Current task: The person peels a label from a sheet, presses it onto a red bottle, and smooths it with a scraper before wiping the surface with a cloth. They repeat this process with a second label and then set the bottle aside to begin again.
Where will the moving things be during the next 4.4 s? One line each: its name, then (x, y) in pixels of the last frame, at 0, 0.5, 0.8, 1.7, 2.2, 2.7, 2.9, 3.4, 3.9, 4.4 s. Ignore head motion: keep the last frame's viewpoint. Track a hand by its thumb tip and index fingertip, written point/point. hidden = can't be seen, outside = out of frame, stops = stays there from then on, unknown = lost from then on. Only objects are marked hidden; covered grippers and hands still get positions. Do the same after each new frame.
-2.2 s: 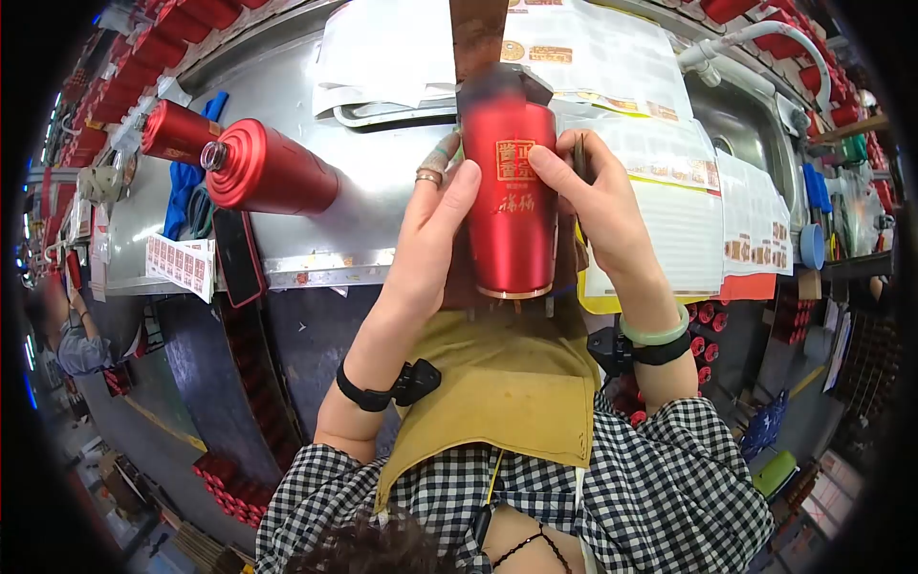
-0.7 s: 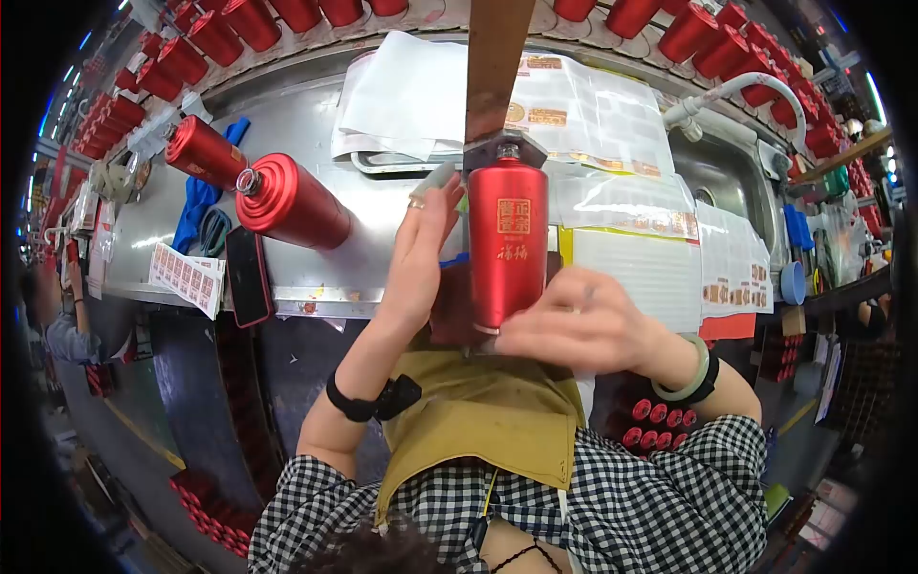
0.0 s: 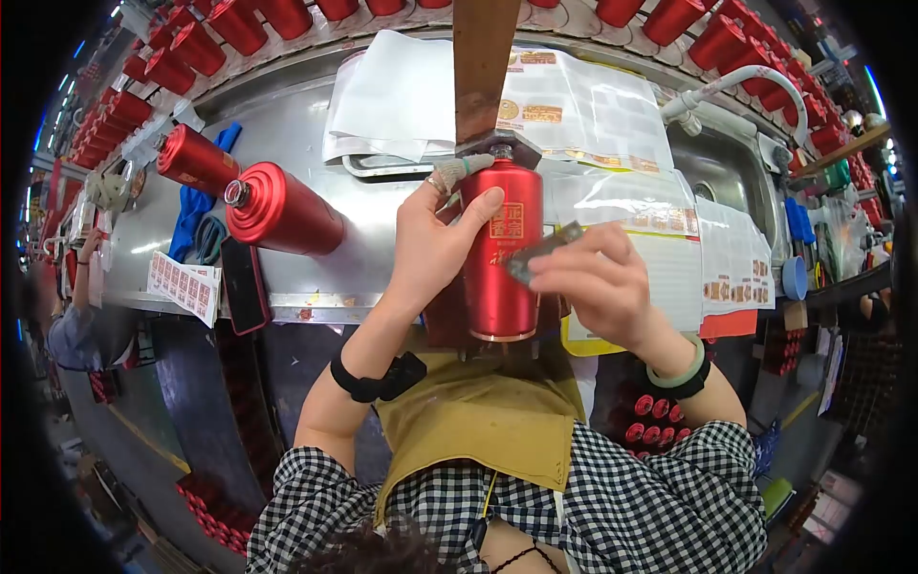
red bottle with gold labels: (502, 247) (500, 249) (500, 249) (500, 249) (514, 254) (528, 314) (532, 319) (526, 259) (507, 254) (506, 246)
dark green scraper: (542, 251) (515, 219) (498, 198) (488, 286) (672, 164) (686, 246) (667, 255) (589, 333) (614, 308) (498, 343)
left hand: (498, 195)/(487, 163) (391, 176)/(424, 161) (397, 198)/(432, 181) (378, 232)/(425, 215) (437, 206)/(458, 196) (474, 244)/(537, 248) (484, 254)/(549, 253) (489, 200)/(523, 207) (507, 357)/(445, 253) (502, 324)/(452, 253)
right hand: (570, 271)/(546, 267) (484, 314)/(461, 296) (523, 227)/(505, 221) (514, 310)/(499, 308) (682, 157)/(692, 130) (647, 234)/(650, 231) (627, 246)/(625, 221) (538, 370)/(580, 260) (579, 311)/(634, 245) (537, 360)/(517, 352)

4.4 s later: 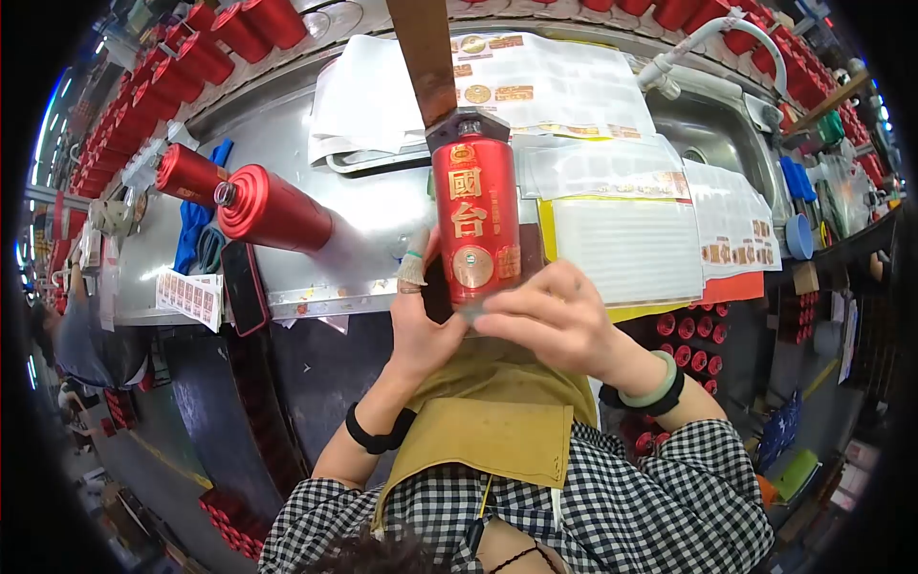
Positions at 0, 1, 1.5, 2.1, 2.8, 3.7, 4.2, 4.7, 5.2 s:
red bottle with gold labels: (476, 215) (474, 223) (476, 221) (477, 220) (671, 365) (658, 307) hidden hidden hidden
dark green scraper: (475, 310) (452, 121) (491, 323) (493, 324) (730, 392) hidden hidden hidden hidden
left hand: (485, 297)/(426, 228) (496, 304)/(427, 230) (484, 303)/(433, 238) (393, 253)/(399, 196) (644, 416)/(672, 323) (602, 259)/(593, 218) (544, 241)/(536, 211) (530, 245)/(527, 219) (463, 274)/(473, 252)
right hand: (518, 326)/(493, 316) (472, 130)/(463, 109) (530, 320)/(507, 323) (522, 338)/(509, 340) (709, 386)/(728, 365) (651, 316)/(652, 314) (651, 299)/(651, 299) (653, 296)/(653, 294) (688, 336)/(695, 324)

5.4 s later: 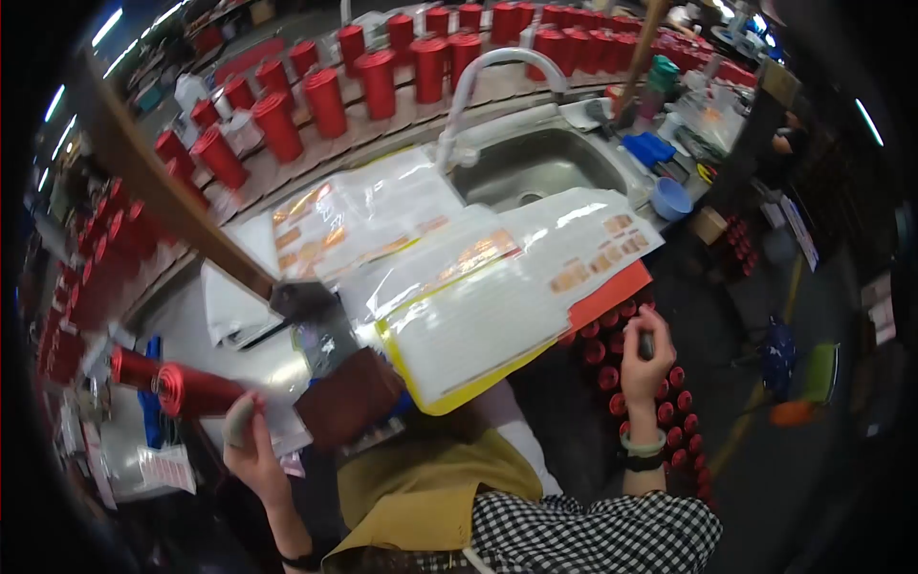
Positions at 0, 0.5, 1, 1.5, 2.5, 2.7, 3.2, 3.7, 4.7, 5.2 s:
red bottle with embossed outlines: (201, 392) (185, 386) (300, 375) (317, 356) stops
dark green scraper: (645, 344) (347, 337) hidden hidden hidden hidden (405, 208) hidden hidden hidden
large white paper sheets: (240, 287) (240, 287) (240, 287) (240, 287) (266, 250) (276, 230) (351, 166) (671, 218) hidden hidden
left hand: (256, 416)/(249, 399) (217, 369)/(158, 397) (275, 353)/(277, 330) (272, 336)/(284, 321) (254, 260)/(256, 247) (240, 273)/(241, 255) (194, 344)/(188, 325) (325, 379)/(277, 336) stops
right hand: (634, 326)/(640, 313) (322, 324)/(313, 288) (332, 455)/(308, 344) (344, 415)/(318, 330) (243, 237)/(254, 249) (256, 240)/(262, 239) (373, 169)/(373, 169) (689, 264)/(691, 251) (649, 290)/(656, 284) (481, 218)/(475, 205)

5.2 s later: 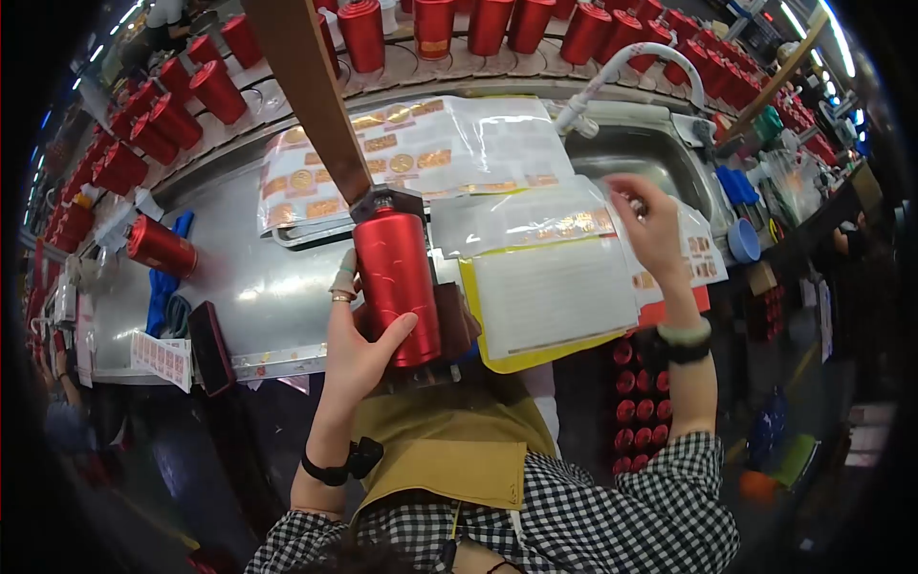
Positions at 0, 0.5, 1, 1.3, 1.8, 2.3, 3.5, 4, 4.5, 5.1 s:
translucent paper strip: (519, 212) (516, 213) (519, 213) (491, 219) (488, 216) (761, 336) hidden hidden hidden hidden
right hand: (615, 197)/(613, 182) (586, 185)/(590, 180) (583, 173)/(594, 175) (515, 171)/(530, 169) (535, 200)/(540, 181) (754, 359)/(765, 362) (689, 246)/(689, 240) (681, 194)/(684, 189) (629, 166)/(631, 163) (676, 291)/(671, 275)

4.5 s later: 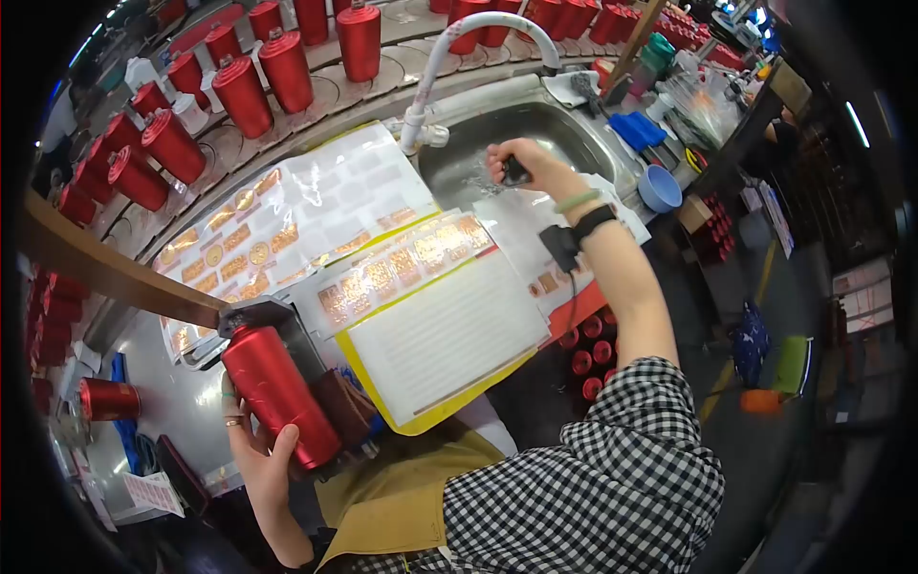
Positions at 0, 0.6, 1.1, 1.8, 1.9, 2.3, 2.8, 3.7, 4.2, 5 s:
red bottle with embossed outlines: (281, 395) (282, 396) (280, 396) (279, 396) (279, 396) (271, 402) stops
dark green scraper: (514, 169) hidden hidden hidden hidden hidden hidden (253, 345) stops
gold character label: hidden hidden hidden (578, 182) (513, 174) (427, 238) (247, 395) (252, 386) stops
left hand: (293, 427)/(232, 376) (289, 425)/(230, 376) (289, 424)/(232, 377) (290, 424)/(232, 376) (292, 426)/(233, 376) (332, 472)/(237, 397) (313, 449)/(230, 393) (269, 404)/(241, 362) (260, 399)/(239, 359) unknown
right hand: (496, 159)/(498, 154) (584, 285)/(572, 270) (616, 244)/(625, 264) (581, 187)/(579, 180) (519, 177)/(517, 172) (455, 163)/(460, 156) (255, 367)/(231, 371) (236, 364)/(225, 344) (236, 358)/(222, 338) unknown

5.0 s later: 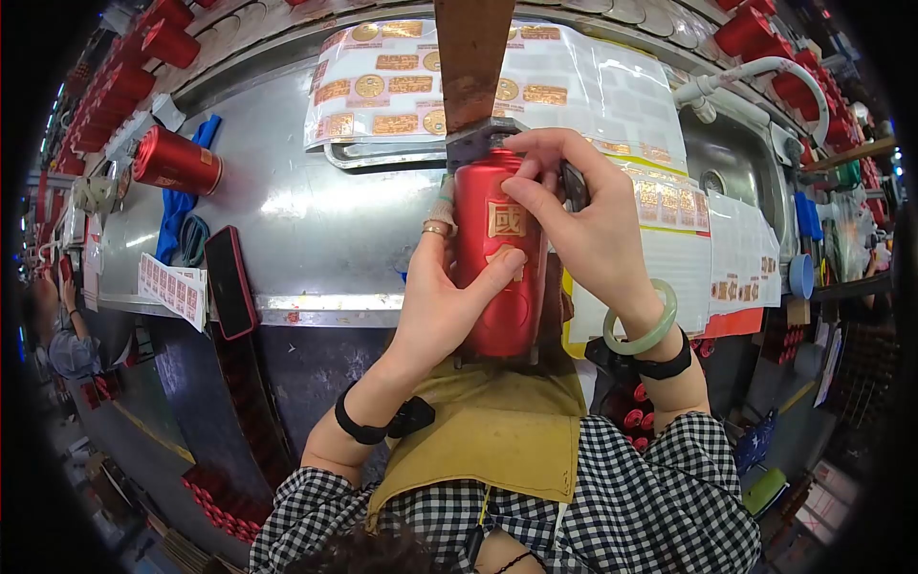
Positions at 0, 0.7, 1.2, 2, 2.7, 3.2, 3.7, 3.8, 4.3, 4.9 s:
dark green scraper: (575, 182) (578, 181) (577, 212) (578, 211) (495, 197) (579, 244) (574, 248) (575, 248) (589, 249) (575, 240)

